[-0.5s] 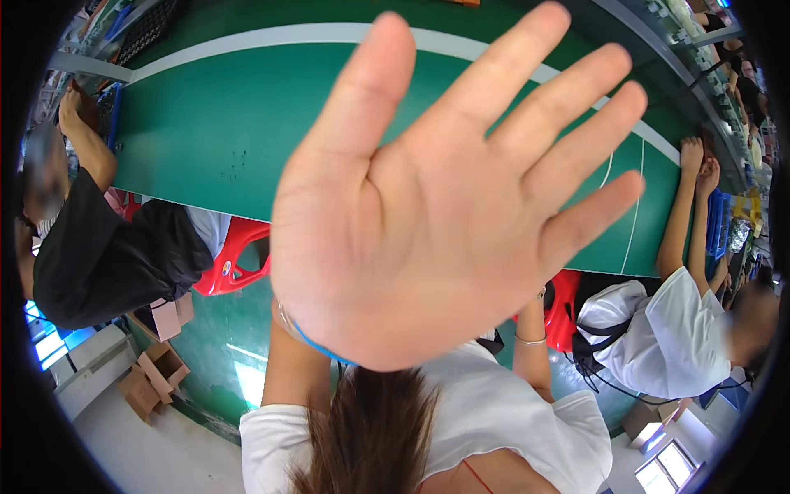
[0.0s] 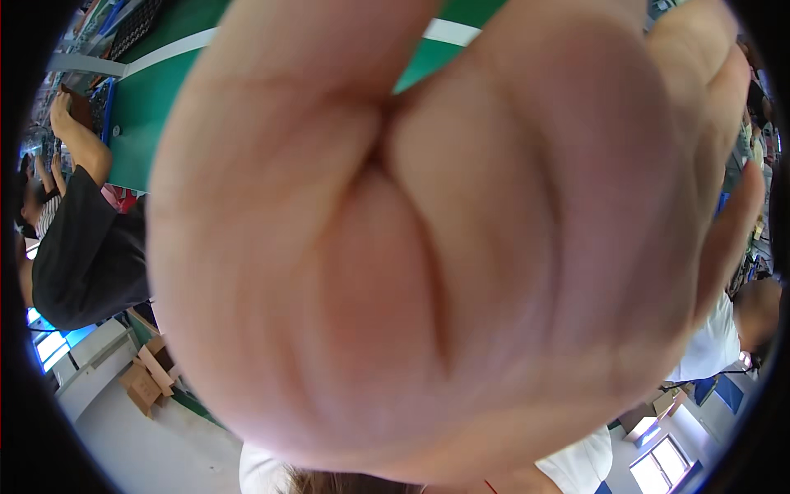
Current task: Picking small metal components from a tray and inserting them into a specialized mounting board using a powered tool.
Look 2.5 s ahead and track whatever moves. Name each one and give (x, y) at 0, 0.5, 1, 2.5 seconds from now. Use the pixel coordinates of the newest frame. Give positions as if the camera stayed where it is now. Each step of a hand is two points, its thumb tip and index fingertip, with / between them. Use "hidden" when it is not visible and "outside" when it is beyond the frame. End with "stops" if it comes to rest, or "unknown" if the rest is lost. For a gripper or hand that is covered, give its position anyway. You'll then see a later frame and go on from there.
black and white corded tool: hidden (516, 182) (457, 150) (462, 151)
left hand: (396, 53)/(518, 36) (437, 159)/(443, 150) (436, 153)/(442, 140) (442, 156)/(450, 144)
right hand: (535, 233)/(551, 213) (513, 189)/(523, 169) (458, 157)/(464, 137) (461, 156)/(463, 144)

